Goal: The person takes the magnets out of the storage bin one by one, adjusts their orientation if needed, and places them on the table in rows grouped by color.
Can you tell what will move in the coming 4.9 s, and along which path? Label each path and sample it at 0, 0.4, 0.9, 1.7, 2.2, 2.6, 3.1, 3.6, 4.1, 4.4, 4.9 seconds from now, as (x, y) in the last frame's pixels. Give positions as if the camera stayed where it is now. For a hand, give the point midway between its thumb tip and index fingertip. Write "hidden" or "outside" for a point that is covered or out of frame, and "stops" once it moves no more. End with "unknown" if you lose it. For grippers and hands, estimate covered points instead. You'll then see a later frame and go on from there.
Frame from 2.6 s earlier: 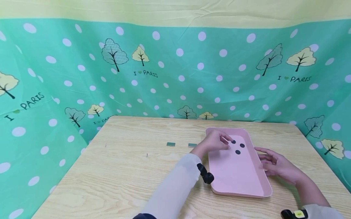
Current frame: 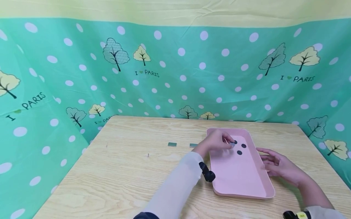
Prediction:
round dark gray magnet: (233, 145) (230, 143) (224, 144) (213, 146) (205, 150) (199, 154) (198, 161) stops
left hand: (233, 147) (230, 145) (225, 146) (214, 148) (205, 152) (199, 156) (197, 163) (198, 164) (198, 163) (199, 160) (207, 153)

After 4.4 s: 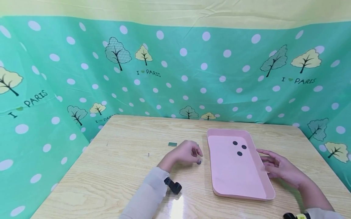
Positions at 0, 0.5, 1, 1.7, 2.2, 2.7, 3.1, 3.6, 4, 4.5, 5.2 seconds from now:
left hand: (199, 160) (208, 153) (217, 152) (231, 148) (236, 150) (239, 151) (241, 152) (241, 155) (241, 156) (241, 158) (244, 153)

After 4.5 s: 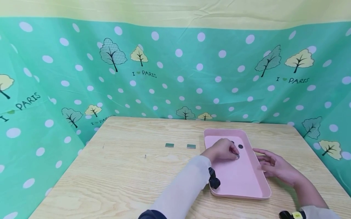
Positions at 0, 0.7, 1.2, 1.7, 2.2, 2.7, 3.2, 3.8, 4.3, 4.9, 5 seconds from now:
round dark gray magnet: (237, 156) (240, 150) (241, 150) (237, 149) (230, 148) (224, 150) (216, 151) (205, 152) (195, 154) (182, 153) (181, 154)
left hand: (237, 158) (241, 153) (242, 152) (238, 152) (231, 150) (226, 152) (217, 153) (204, 154) (194, 155) (181, 155) (180, 156)

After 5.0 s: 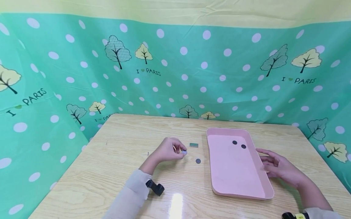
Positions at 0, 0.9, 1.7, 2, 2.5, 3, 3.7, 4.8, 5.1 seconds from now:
round dark gray magnet: (184, 152) (182, 159) stops
left hand: (183, 154) (181, 161) (184, 157) (187, 154) (195, 152) (206, 151) (221, 150) (236, 146) (237, 145)

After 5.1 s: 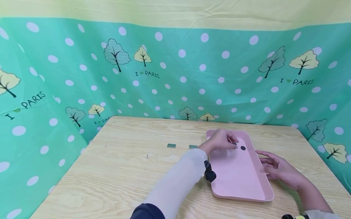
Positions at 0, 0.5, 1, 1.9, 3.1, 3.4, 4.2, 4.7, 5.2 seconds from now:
round dark gray magnet: (234, 144) (234, 144) (234, 144) (234, 146) (236, 144) (238, 142) (234, 141) (228, 143) (221, 145)
left hand: (237, 146) (234, 146) (231, 147) (233, 148) (236, 147) (238, 145) (234, 143) (228, 144) (221, 147)

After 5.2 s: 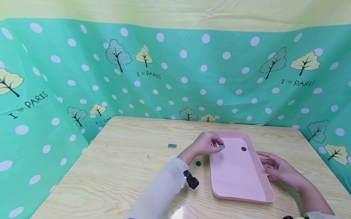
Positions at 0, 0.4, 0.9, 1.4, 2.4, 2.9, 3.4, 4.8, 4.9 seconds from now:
round dark gray magnet: (222, 146) (216, 148) (209, 149) (199, 152) (179, 155) (171, 158) (170, 160) stops
left hand: (222, 148) (217, 150) (208, 151) (199, 153) (179, 157) (171, 160) (169, 162) (177, 154) (178, 153)

